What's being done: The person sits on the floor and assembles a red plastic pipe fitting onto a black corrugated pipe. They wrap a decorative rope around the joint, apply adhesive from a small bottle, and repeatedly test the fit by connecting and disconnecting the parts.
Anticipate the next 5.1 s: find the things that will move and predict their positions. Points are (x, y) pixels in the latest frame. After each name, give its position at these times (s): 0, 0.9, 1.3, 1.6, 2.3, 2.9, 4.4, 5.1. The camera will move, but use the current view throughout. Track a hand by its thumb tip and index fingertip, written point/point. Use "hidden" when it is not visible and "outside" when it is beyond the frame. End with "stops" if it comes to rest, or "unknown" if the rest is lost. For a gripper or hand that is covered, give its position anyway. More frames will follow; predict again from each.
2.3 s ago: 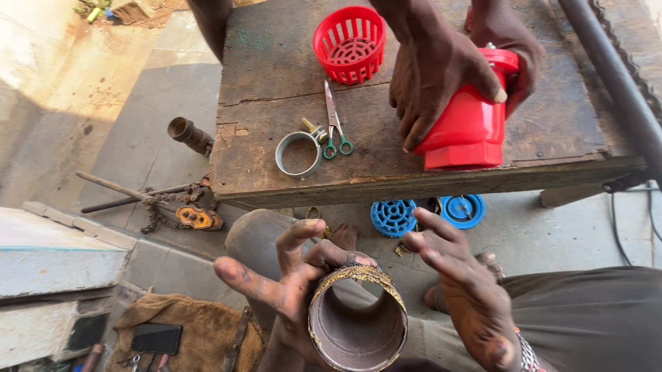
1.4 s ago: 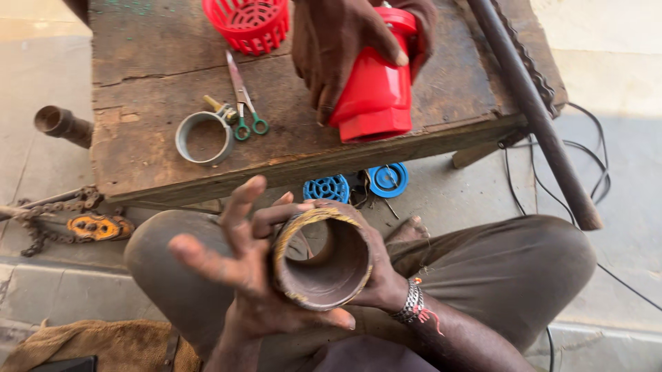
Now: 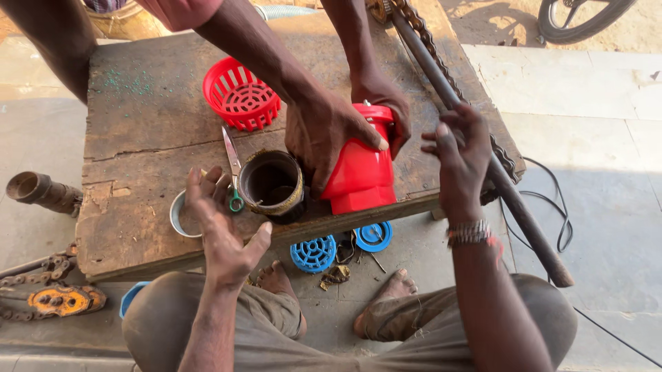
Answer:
small red adhesive bottle: hidden (437, 127) (369, 258) (364, 265) (356, 249) (354, 254) (349, 273) (351, 274)
small red bottle cap: hidden (455, 125) (390, 255) (389, 262) (439, 167) (416, 147) stops
left hand: (267, 225)/(197, 168) (318, 259)/(312, 229) (381, 271)/(369, 237) (363, 260)/(366, 264) (349, 254)/(361, 244) (363, 269)/(362, 239) (365, 296)/(363, 284) (359, 295)/(363, 288)
right hand: (438, 128)/(451, 105) (437, 138)/(449, 117) (382, 270)/(384, 240) (376, 279)/(384, 249) (426, 174)/(440, 156) (407, 223)/(407, 210) (376, 280)/(366, 260) (374, 282)/(365, 262)

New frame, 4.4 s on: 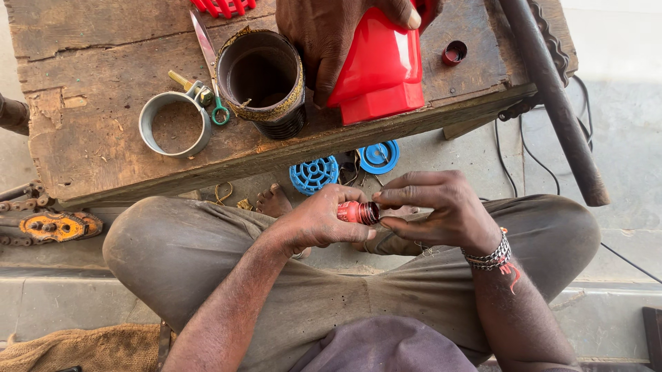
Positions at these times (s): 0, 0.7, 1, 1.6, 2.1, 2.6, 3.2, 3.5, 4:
small red adhesive bottle: (355, 213) (357, 214) (355, 209) (358, 205) (360, 202) stops
left hand: (373, 240)/(370, 224) (367, 238)/(371, 229) (362, 232)/(359, 218) (364, 225)/(362, 205) (366, 217)/(358, 201) (366, 210)/(359, 194) (369, 222)/(373, 190) (371, 225)/(377, 187) (373, 228)/(379, 180)
right hand: (387, 223)/(378, 201) (385, 225)/(377, 203) (391, 216)/(382, 193) (385, 216)/(380, 194) (385, 209)/(380, 189) (392, 205)/(383, 185) (407, 203)/(400, 184) (411, 202)/(403, 183) (413, 197)/(407, 179)

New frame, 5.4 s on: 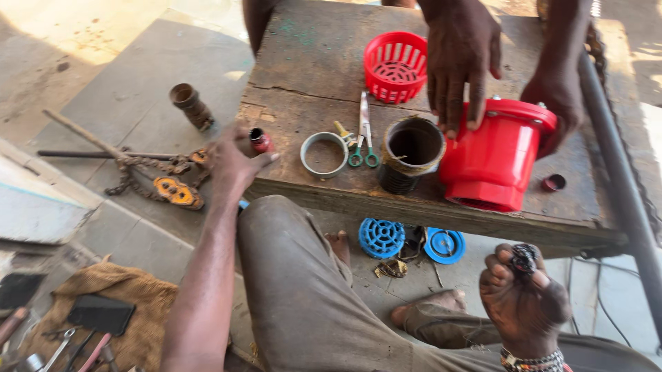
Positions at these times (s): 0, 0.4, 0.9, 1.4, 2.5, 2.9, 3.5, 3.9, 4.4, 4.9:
black ribbed pipe connector: (410, 155) (410, 155) (403, 196) (406, 224) stops
adhesive dauber with stopper: (522, 259) (517, 256) (541, 274) (491, 274) (472, 249) (461, 266) (452, 286) (473, 239) (466, 244) (464, 253)
left hand: (276, 158)/(241, 128) (407, 189)/(359, 136) (405, 186)/(404, 168) (413, 220)/(417, 222) (410, 225)/(416, 225) (408, 225)/(418, 225) (405, 218)/(428, 210) (403, 213)/(431, 203) stops
right hand: (541, 280)/(524, 264) (539, 276)/(518, 254) (564, 297)/(544, 270) (515, 295)/(515, 271) (495, 271)/(496, 251) (484, 284)/(486, 264) (477, 300)/(481, 280) (488, 264)/(494, 244) (480, 260)/(484, 245) (481, 268)/(482, 250)

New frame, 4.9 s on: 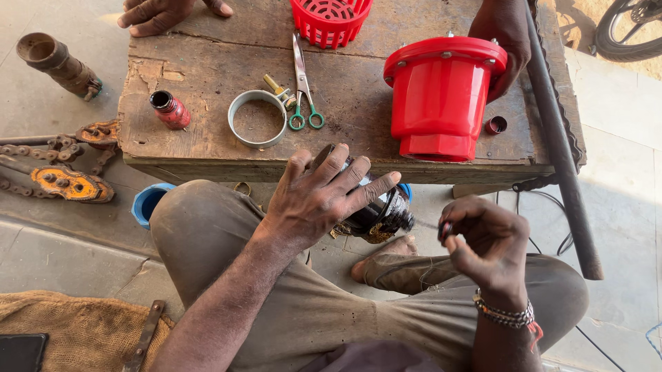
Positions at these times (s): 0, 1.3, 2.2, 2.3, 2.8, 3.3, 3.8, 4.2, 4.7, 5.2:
black ribbed pipe connector: (367, 203) (354, 222) (354, 226) (354, 225) (354, 234) (356, 236) (356, 237) (354, 238) (350, 240) (353, 255)
adhesive dauber with stopper: (427, 225) (404, 233) (407, 254) (406, 258) (419, 261) (422, 256) (416, 234) (410, 220) (422, 265) (428, 238)
left hand: (359, 190)/(393, 175) (326, 244)/(374, 156) (334, 256)/(366, 155) (335, 257)/(363, 153) (341, 269)/(366, 172) (350, 269)/(369, 191) (348, 270)/(367, 195) (343, 269)/(362, 200) (337, 261)/(363, 231) (327, 273)/(369, 241)
right hand: (444, 238)/(445, 220) (423, 241)/(420, 225) (428, 267)/(425, 252) (429, 271)/(425, 255) (435, 268)/(433, 251) (442, 266)/(438, 250) (438, 238)/(430, 222) (432, 232)/(433, 219) (439, 272)/(443, 257) (445, 248)/(446, 233)

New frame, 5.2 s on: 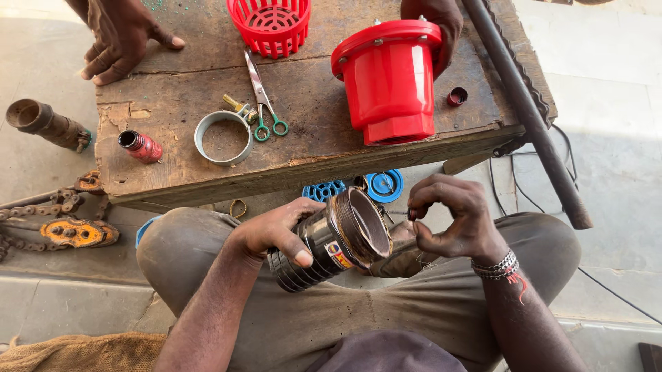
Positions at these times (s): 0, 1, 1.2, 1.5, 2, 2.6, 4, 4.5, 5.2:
black ribbed pipe connector: (331, 242) (374, 255) (374, 258) (364, 261) (368, 252) (359, 250) (352, 237) (328, 243) (358, 221)
adhesive dauber with stopper: (398, 213) (127, 117) (122, 125) (128, 121) (122, 117) (133, 111) stops
left hand: (305, 263)/(348, 227) (357, 286)/(353, 254) (354, 288)/(351, 254) (342, 288)/(348, 251) (349, 280)/(340, 255) (341, 278)/(333, 251) (335, 265)/(361, 204) (342, 260)/(363, 213) (356, 246)/(368, 214)
right hand: (420, 220)/(417, 205) (160, 119)/(147, 107) (158, 128)/(145, 121) (194, 124)/(147, 120) (175, 120)/(139, 116) (183, 93)/(156, 79) (416, 190)/(387, 179) (372, 194)/(356, 188) (380, 190)/(379, 188)

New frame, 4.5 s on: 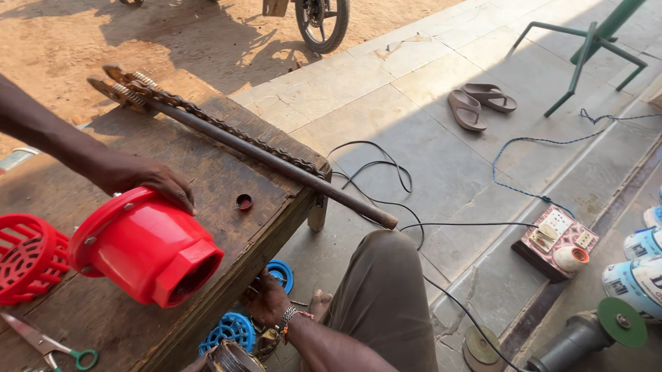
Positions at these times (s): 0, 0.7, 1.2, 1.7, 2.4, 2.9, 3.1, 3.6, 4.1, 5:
black ribbed pipe connector: (230, 362) (227, 336) (275, 284) (283, 280) (276, 287) (278, 284) (279, 283) (278, 276) (266, 269) (260, 263)
left hand: (249, 369)/(252, 303) (231, 368)/(240, 316) (266, 298)/(252, 268) (205, 292)/(184, 275) (188, 308)/(223, 291) (193, 309)/(221, 288) (188, 308)/(216, 291) (205, 304)/(223, 287) (56, 217)/(56, 206) (82, 208)/(116, 174)
right hand: (268, 263)/(252, 267) (268, 259)/(267, 257) (287, 327)/(283, 269) (290, 325)/(287, 251) (286, 329)/(280, 260) (286, 326)/(281, 255) (287, 325)/(283, 253) (284, 317)/(283, 250) (273, 301)/(277, 245) (262, 291)/(273, 238)

